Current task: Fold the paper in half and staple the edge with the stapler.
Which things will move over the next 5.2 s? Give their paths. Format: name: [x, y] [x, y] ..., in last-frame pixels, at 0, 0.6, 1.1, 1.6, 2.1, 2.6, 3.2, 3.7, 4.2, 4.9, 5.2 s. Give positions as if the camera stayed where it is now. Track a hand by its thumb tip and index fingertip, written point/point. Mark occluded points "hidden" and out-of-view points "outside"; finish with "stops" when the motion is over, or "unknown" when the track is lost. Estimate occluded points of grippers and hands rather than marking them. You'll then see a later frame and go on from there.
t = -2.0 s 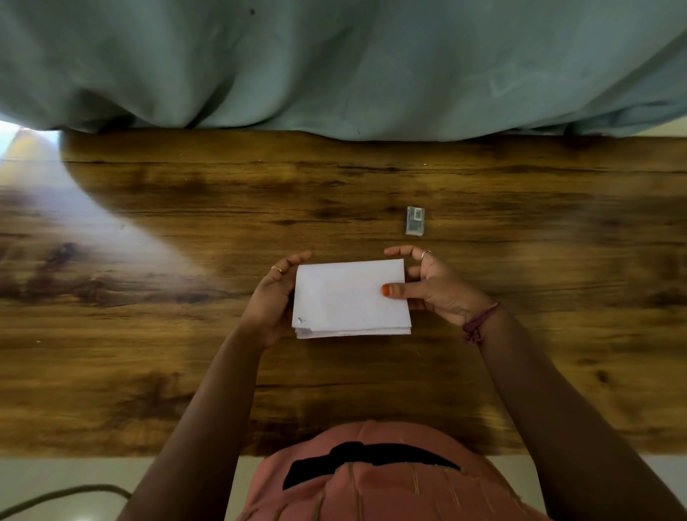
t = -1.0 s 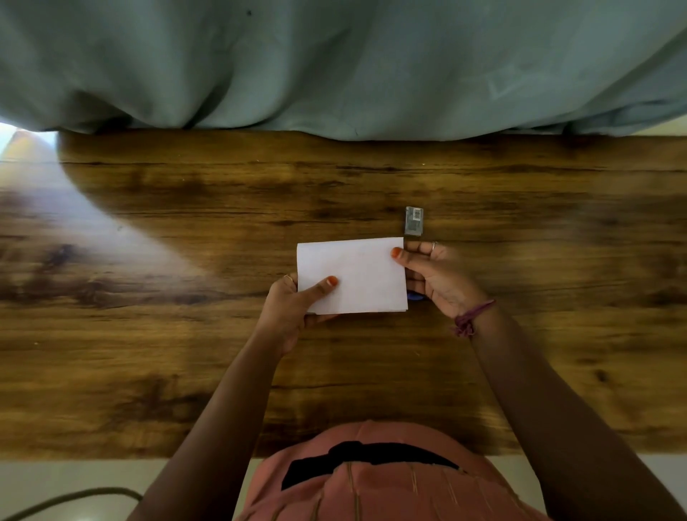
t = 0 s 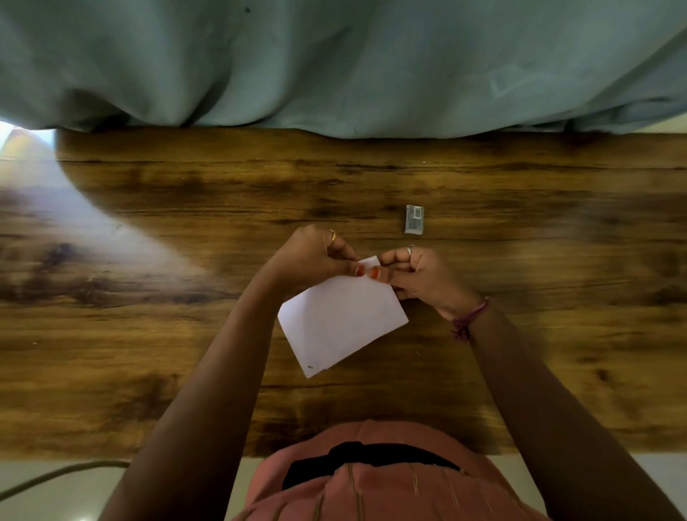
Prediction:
folded white paper: [342, 315] [361, 310] [416, 276] [368, 290] [348, 254] [379, 206] [371, 214] [389, 211] [395, 224] [388, 224] [389, 220]
small blue and metal stapler: [429, 297] [429, 297] [429, 297] [429, 297] [429, 297] [429, 297] [437, 286] [408, 289] [406, 294] [404, 309] [402, 299]
left hand: [358, 267]/[358, 262] [359, 276]/[357, 271] [277, 279]/[280, 275] [341, 259]/[339, 276] [274, 189]/[324, 206] [357, 266]/[364, 261] [351, 265]/[350, 260] [361, 267]/[363, 259] [365, 272]/[370, 266] [381, 275]/[378, 268] [370, 261]/[376, 262]
right hand: [371, 273]/[367, 261] [386, 256]/[384, 252] [458, 234]/[451, 227] [410, 247]/[405, 243] [407, 263]/[401, 253] [373, 262]/[375, 257] [424, 296]/[426, 270] [397, 274]/[378, 279] [391, 273]/[376, 276] [375, 278]/[365, 274] [378, 278]/[370, 280]

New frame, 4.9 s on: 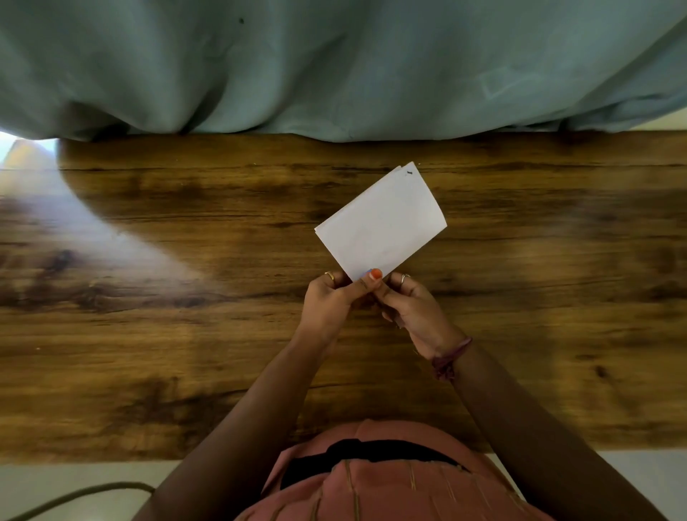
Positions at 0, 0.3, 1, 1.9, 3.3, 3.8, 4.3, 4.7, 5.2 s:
folded white paper: [382, 224] [383, 221] [373, 226] [367, 230] [362, 233] [359, 232] [356, 239] [356, 243] [354, 234]
small blue and metal stapler: [389, 304] [386, 294] [390, 283] [390, 290] [392, 282] [391, 281] [393, 287] [393, 289] [401, 279]
left hand: [376, 275]/[374, 269] [365, 262]/[371, 262] [339, 253]/[345, 245] [366, 268]/[362, 255] [344, 261]/[343, 250] [349, 259]/[344, 249] [369, 261]/[348, 242] [367, 260]/[346, 242] [333, 255]/[329, 247]
right hand: [370, 278]/[361, 274] [373, 278]/[365, 281] [386, 267]/[373, 270] [376, 271]/[364, 269] [387, 264]/[378, 270] [383, 263]/[375, 267] [376, 269]/[369, 272] [372, 267]/[368, 271] [395, 262]/[382, 266]

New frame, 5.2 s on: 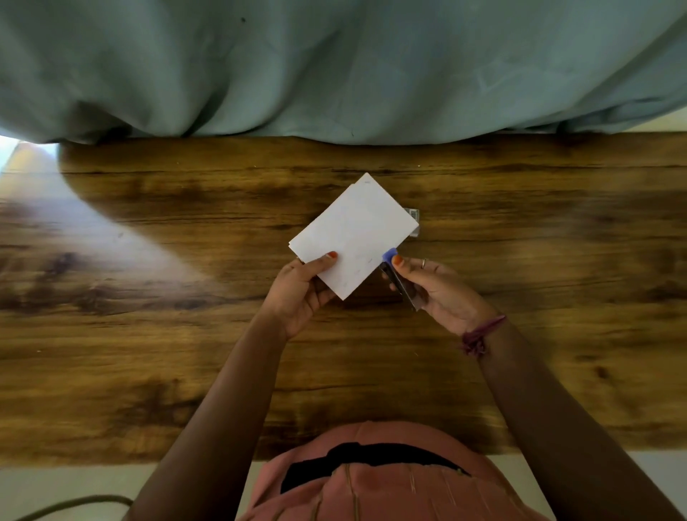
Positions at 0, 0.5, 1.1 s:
folded white paper: [354, 235] [323, 236] [334, 238]
small blue and metal stapler: [401, 279] [411, 265] [396, 263]
left hand: [334, 256]/[329, 249] [320, 259]/[308, 253] [326, 260]/[314, 267]
right hand: [395, 263]/[383, 268] [401, 266]/[417, 250] [383, 261]/[406, 242]

